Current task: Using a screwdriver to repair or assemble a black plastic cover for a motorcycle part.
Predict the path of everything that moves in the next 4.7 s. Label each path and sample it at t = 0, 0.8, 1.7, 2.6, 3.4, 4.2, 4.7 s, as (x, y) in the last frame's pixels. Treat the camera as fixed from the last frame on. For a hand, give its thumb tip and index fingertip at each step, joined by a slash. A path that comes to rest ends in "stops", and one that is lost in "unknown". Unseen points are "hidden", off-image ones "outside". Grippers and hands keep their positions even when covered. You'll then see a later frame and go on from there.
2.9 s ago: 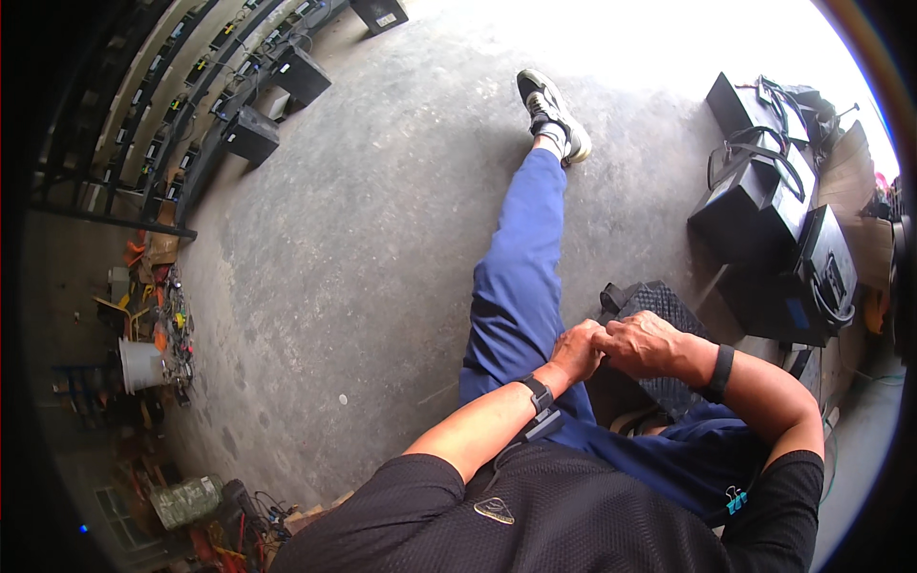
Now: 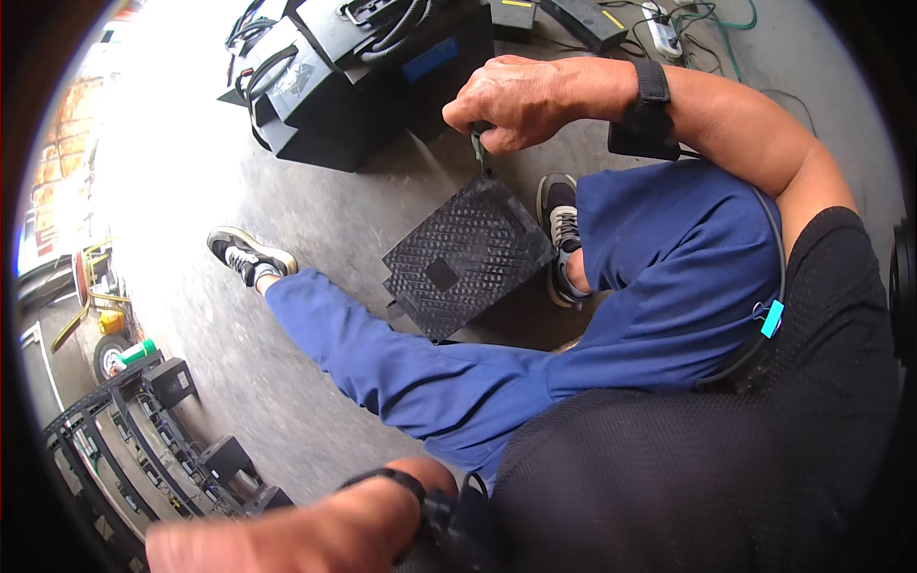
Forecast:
green-handled screwdriver: (480, 148) (481, 149) (488, 169) stops
left hand: outside (360, 287)/(372, 284) (414, 275)/(401, 291) unknown
right hand: (501, 132)/(487, 125) (497, 134)/(483, 126) (500, 168)/(485, 159) (506, 150)/(492, 155) (505, 156)/(491, 155) stops

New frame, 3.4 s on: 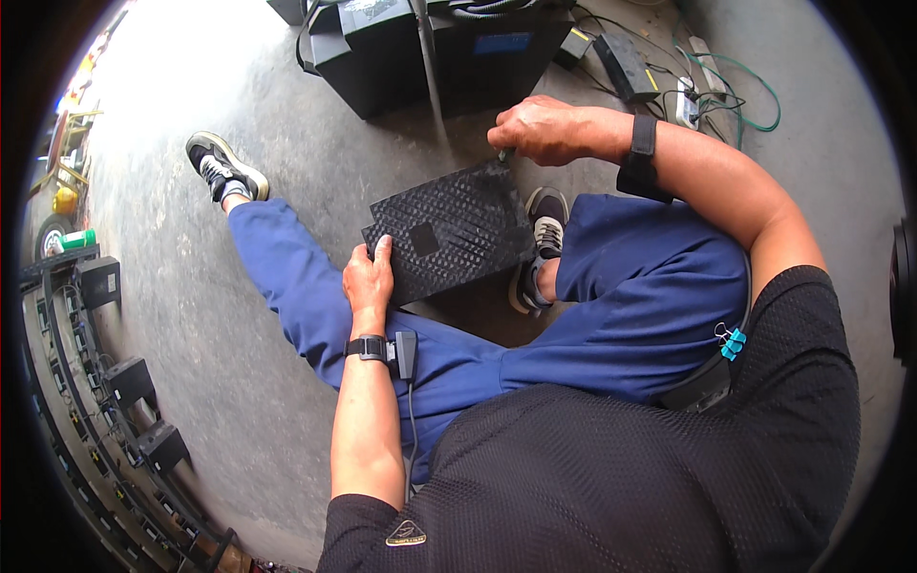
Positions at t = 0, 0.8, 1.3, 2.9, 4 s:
left hand: (387, 237)/(366, 249) (386, 237)/(366, 250) (388, 238)/(365, 247) (388, 237)/(365, 247) (521, 335)/(517, 337)

